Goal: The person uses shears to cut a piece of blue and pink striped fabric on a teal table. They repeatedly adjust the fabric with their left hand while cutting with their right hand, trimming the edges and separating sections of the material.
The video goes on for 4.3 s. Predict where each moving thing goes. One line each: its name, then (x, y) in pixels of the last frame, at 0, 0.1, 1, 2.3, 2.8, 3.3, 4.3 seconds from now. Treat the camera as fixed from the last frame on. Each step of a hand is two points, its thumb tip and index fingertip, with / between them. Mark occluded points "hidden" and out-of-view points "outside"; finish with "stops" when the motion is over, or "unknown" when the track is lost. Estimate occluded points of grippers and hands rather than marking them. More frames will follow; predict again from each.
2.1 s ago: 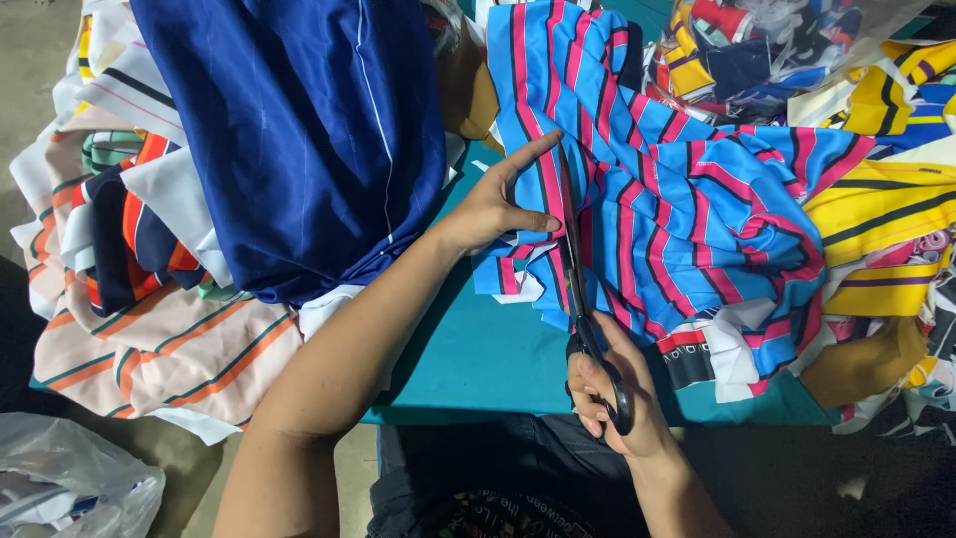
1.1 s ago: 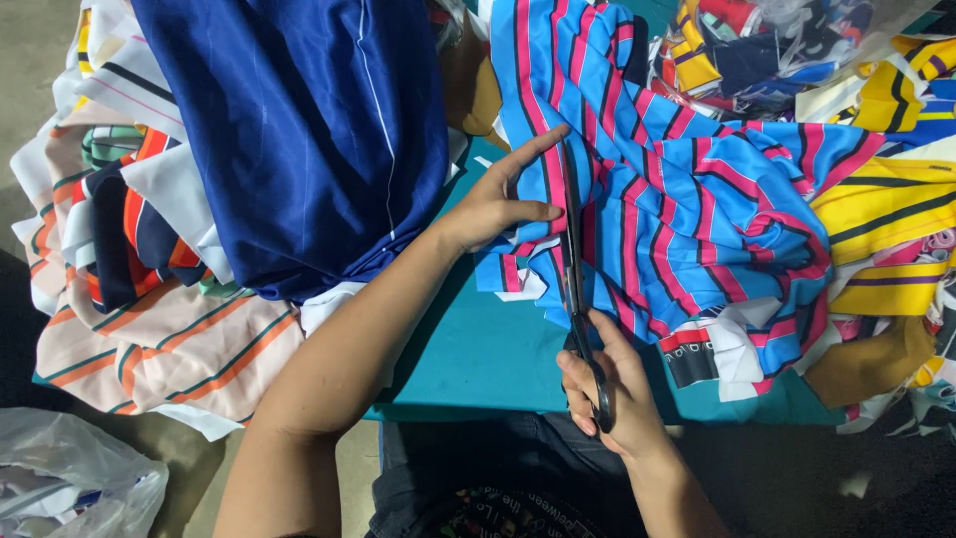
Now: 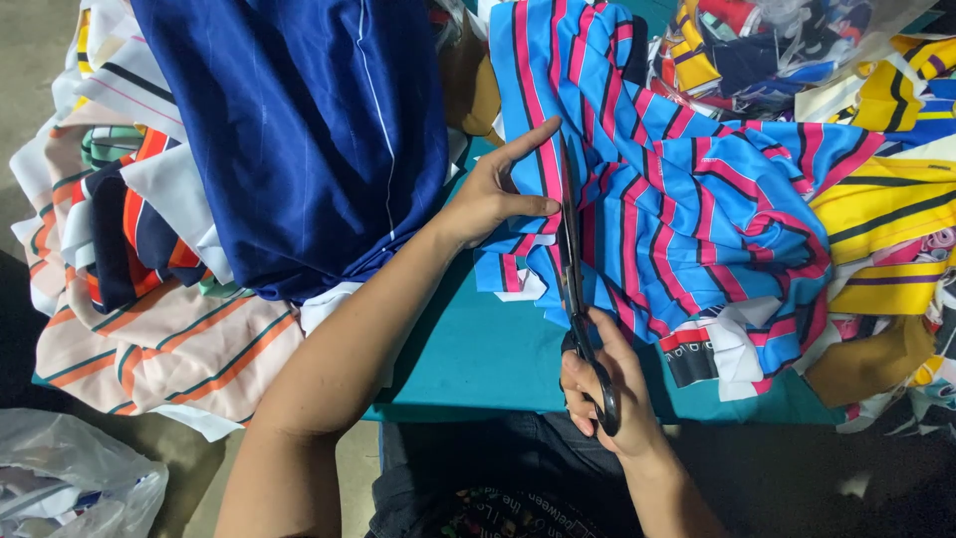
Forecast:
left hand: (552, 206)/(555, 123) (553, 209)/(555, 122) (544, 184)/(557, 134) (547, 180)/(554, 123) (549, 190)/(555, 122) stops

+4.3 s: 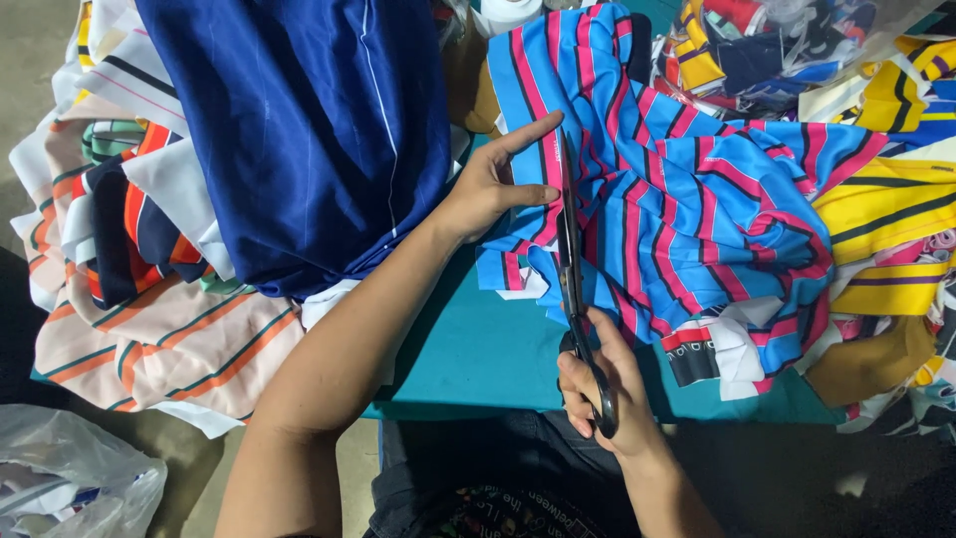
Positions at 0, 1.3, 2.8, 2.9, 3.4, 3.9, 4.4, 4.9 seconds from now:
left hand: (553, 193)/(558, 116) (555, 192)/(558, 117) (547, 173)/(554, 118) (548, 179)/(555, 118) stops

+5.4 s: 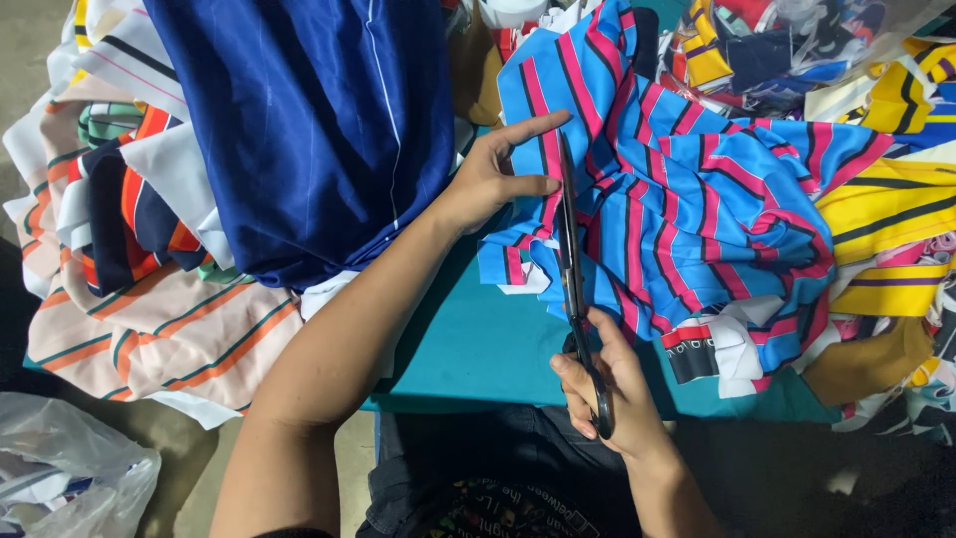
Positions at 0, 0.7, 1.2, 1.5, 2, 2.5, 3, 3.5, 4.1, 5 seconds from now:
left hand: (556, 181)/(564, 117) (555, 184)/(564, 113) (555, 172)/(561, 110) (557, 183)/(565, 113) (549, 161)/(561, 117) (555, 181)/(566, 117) (555, 181)/(564, 118) (555, 196)/(566, 113) (556, 171)/(564, 114) (554, 198)/(563, 111)

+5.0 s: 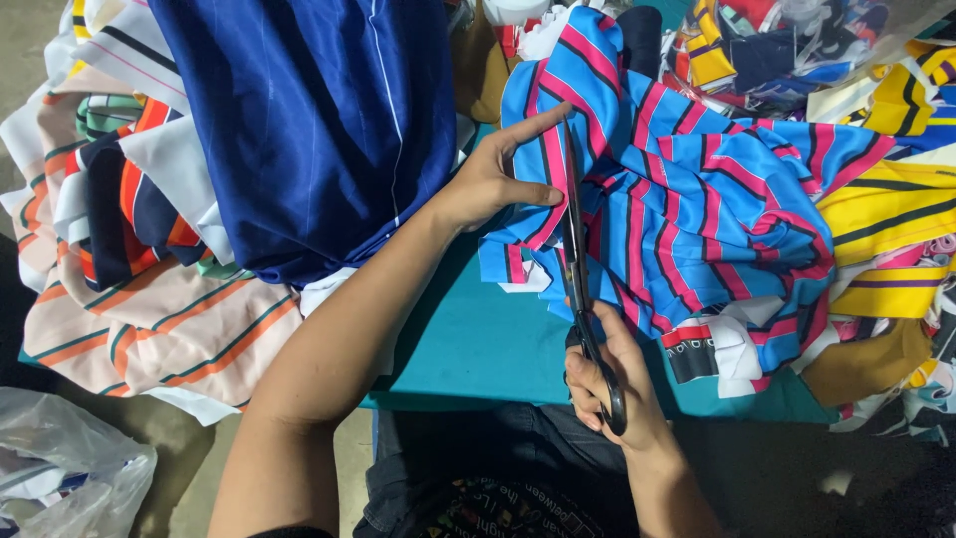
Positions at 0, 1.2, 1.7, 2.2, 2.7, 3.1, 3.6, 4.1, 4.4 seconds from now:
black shears: (580, 275) (605, 301) (744, 245) (639, 108) (583, 129) (643, 122) (605, 113) (635, 111) (596, 118)
left hand: (558, 197)/(568, 109) (516, 127)/(537, 107) (530, 147)/(549, 133) (527, 155)/(550, 143) (520, 149)/(541, 127) (518, 146)/(536, 127) (525, 152)/(545, 131) (530, 159)/(553, 137) (526, 162)/(553, 129)
right hand: (569, 359)/(566, 301) (602, 395)/(610, 319) (699, 328)/(757, 249) (605, 196)/(648, 117) (592, 196)/(618, 138) (604, 183)/(666, 131) (587, 186)/(631, 130) (605, 174)/(661, 123) (585, 184)/(626, 130)

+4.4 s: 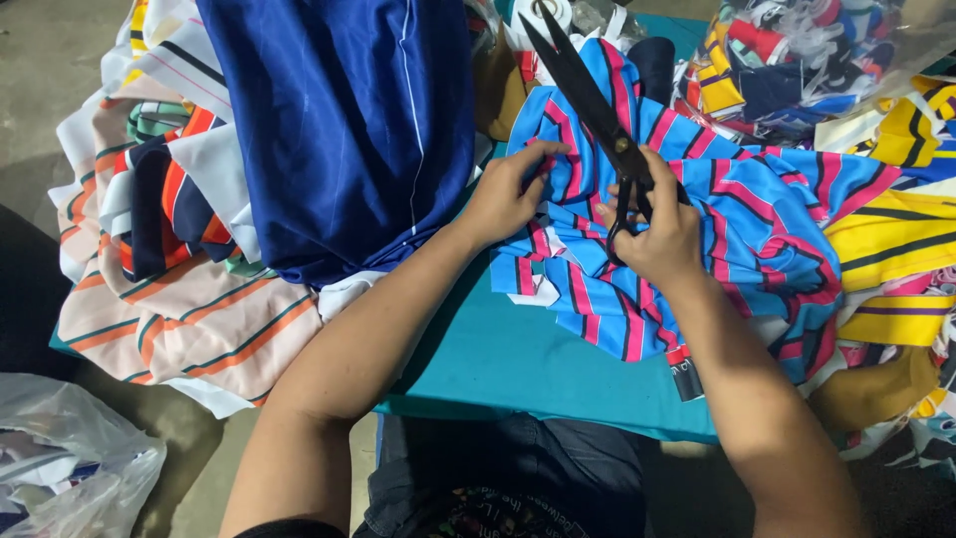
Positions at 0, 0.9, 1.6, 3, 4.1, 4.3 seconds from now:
black shears: (614, 138) (876, 150) (647, 132) (747, 133) (682, 129) (661, 131)
left hand: (545, 177)/(572, 146) (538, 162)/(538, 137) (535, 185)/(544, 92) (638, 174)/(597, 169) (574, 131)/(560, 126) (552, 106)/(551, 92)
right hand: (602, 200)/(643, 149) (752, 169)/(837, 145) (610, 196)/(654, 154) (689, 175)/(753, 142) (631, 190)/(687, 146) (621, 196)/(665, 156)

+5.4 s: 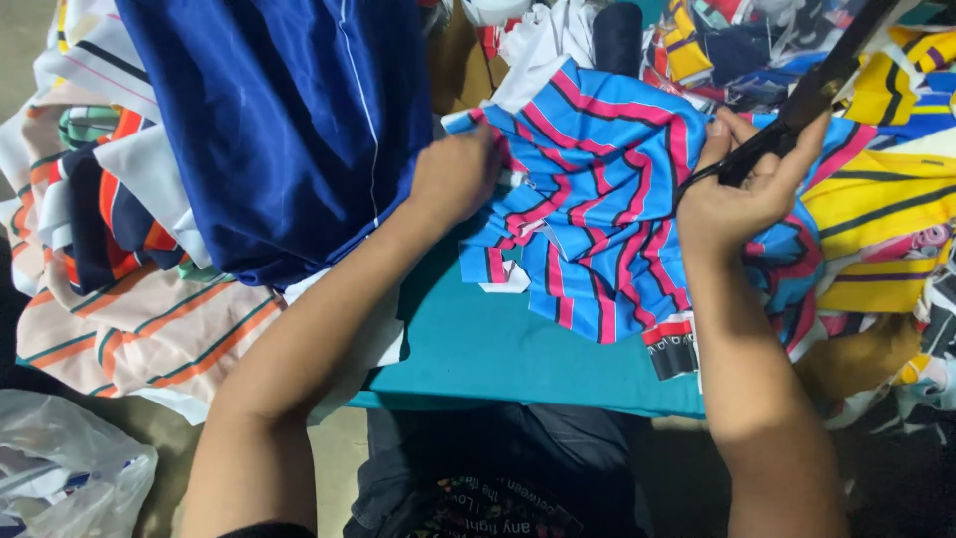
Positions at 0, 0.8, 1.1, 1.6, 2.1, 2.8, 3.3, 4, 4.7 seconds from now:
black shears: (816, 93) (634, 106) (622, 105) (618, 103) (624, 102) (598, 109) (609, 105) (632, 98) (624, 101)
left hand: (501, 144)/(485, 143) (479, 116)/(483, 114) (538, 194)/(541, 119) (525, 169)/(534, 142) (517, 159)/(497, 140) (523, 175)/(512, 162) (512, 178)/(478, 150) (520, 161)/(479, 139) (492, 136)/(464, 176)
right hand: (725, 122)/(815, 115) (596, 168)/(638, 126) (589, 181)/(628, 133) (590, 183)/(628, 132) (595, 180)/(630, 129) (579, 184)/(610, 131) (588, 181)/(623, 129) (595, 172)/(636, 122) (588, 179)/(633, 121)

